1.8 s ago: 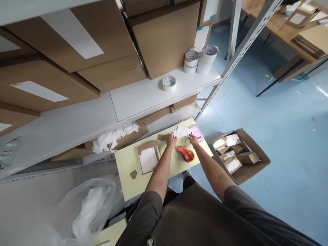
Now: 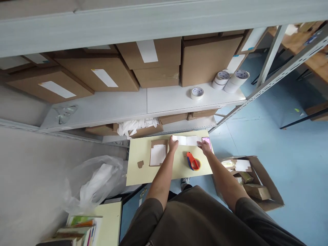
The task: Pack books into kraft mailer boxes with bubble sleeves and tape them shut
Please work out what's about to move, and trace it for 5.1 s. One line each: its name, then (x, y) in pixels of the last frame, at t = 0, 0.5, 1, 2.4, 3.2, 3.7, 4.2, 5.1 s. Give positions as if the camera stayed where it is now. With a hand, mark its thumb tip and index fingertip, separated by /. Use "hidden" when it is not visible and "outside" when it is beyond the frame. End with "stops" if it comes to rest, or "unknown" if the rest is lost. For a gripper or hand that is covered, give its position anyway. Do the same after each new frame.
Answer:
white shipping label: hidden hidden (174, 146) (147, 151) (134, 152) (137, 156) (138, 159) (152, 164)
left hand: (178, 141)/(176, 138) (179, 142)/(176, 145) unknown
right hand: (197, 140)/(203, 143) (186, 144)/(186, 138) (183, 145)/(186, 144) (148, 159)/(152, 159) (144, 164)/(148, 164) (149, 168)/(152, 166) (149, 170)/(153, 169) (158, 166)/(161, 165)

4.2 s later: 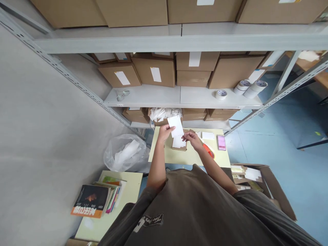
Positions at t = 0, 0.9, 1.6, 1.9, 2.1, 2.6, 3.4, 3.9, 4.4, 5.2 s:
white shipping label: (176, 126) (184, 133) (184, 133) (159, 123) (153, 125) (142, 127) (179, 136) (180, 138) stops
label backing paper: hidden hidden (191, 133) (183, 129) (176, 125) (153, 111) hidden hidden hidden hidden
left hand: (177, 127)/(175, 127) (183, 128)/(184, 131) (187, 133)/(186, 137) (154, 123)/(156, 129) (151, 124)/(153, 128) (141, 129)/(144, 130) (176, 139)/(176, 142) (176, 142)/(176, 143) (177, 137)/(177, 139) (179, 140)/(181, 135)
right hand: (184, 134)/(184, 137) (190, 134)/(190, 136) (189, 135)/(191, 137) (184, 129)/(188, 131) (174, 126)/(178, 125) (150, 108)/(152, 110) (178, 140)/(180, 144) (180, 143)/(183, 145) unknown

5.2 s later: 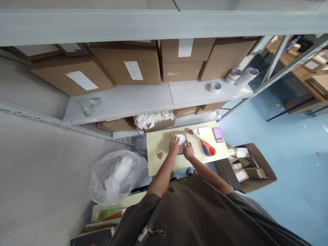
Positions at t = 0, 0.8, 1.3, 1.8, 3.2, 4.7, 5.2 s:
small kraft mailer box: (180, 142) (167, 142) (174, 137) (228, 140) hidden hidden hidden
white shipping label: (180, 139) (167, 142) (175, 138) (231, 141) hidden hidden hidden
left hand: (179, 145)/(180, 138) (169, 149)/(165, 144) (176, 146)/(172, 139) unknown
right hand: (184, 149)/(182, 144) (172, 149)/(172, 147) (178, 147)/(180, 144) (231, 151)/(232, 149) (256, 148)/(254, 144) (206, 153)/(205, 149) (210, 155)/(208, 152)

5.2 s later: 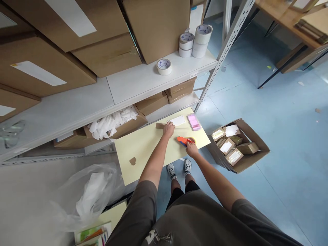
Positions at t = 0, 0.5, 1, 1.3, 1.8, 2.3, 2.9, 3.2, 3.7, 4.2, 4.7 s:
orange and blue tape dispenser: (186, 141) (186, 141) (186, 140) (183, 136) (176, 135) (150, 128) (126, 90) (136, 81) (139, 84) stops
left hand: (174, 127)/(175, 130) (175, 123)/(177, 123) (171, 127)/(170, 120) (171, 127)/(171, 124) (166, 130)/(167, 132) (125, 121)/(132, 122) (115, 122)/(96, 108) (110, 126)/(101, 116) (117, 133)/(116, 125) (130, 182)/(124, 172) outside
right hand: (188, 148)/(186, 145) (188, 148)/(186, 145) (188, 146)/(186, 143) (184, 141)/(186, 135) (177, 144)/(180, 138) (152, 134)/(158, 129) (128, 97)/(125, 88) (139, 87)/(135, 77) (146, 118)/(143, 111) (153, 148)/(148, 140) (117, 228)/(100, 227)

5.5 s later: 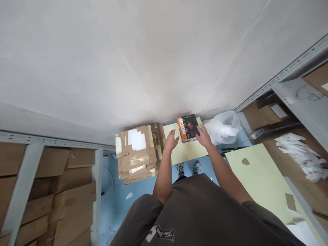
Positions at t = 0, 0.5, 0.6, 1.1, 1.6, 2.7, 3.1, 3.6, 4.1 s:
black and orange book: (188, 127) (188, 126) (189, 126) (182, 127) (187, 127) (246, 146) outside outside outside
left hand: (179, 137)/(176, 130) (185, 136)/(183, 130) (185, 135)/(182, 129) (178, 135)/(174, 131) (183, 134)/(180, 130) (224, 152)/(229, 137) (295, 203)/(296, 183) outside outside
right hand: (197, 135)/(197, 126) (196, 134)/(196, 127) (196, 135)/(196, 127) (193, 135)/(192, 127) (195, 136)/(194, 129) (254, 166)/(257, 154) outside outside outside

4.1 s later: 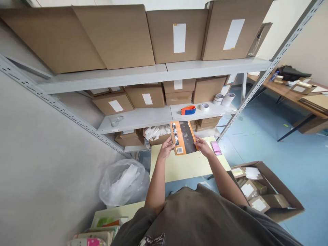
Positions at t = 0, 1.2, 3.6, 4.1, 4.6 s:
black and orange book: (183, 137) (184, 140) (156, 151) stops
left hand: (175, 144)/(173, 134) (175, 148)/(172, 139) (155, 153)/(154, 148) (174, 136)/(173, 130) (179, 128)/(178, 123)
right hand: (193, 143)/(192, 136) (193, 144)/(192, 140) (168, 152)/(170, 149) (193, 139)/(194, 135) (189, 112)/(187, 106)

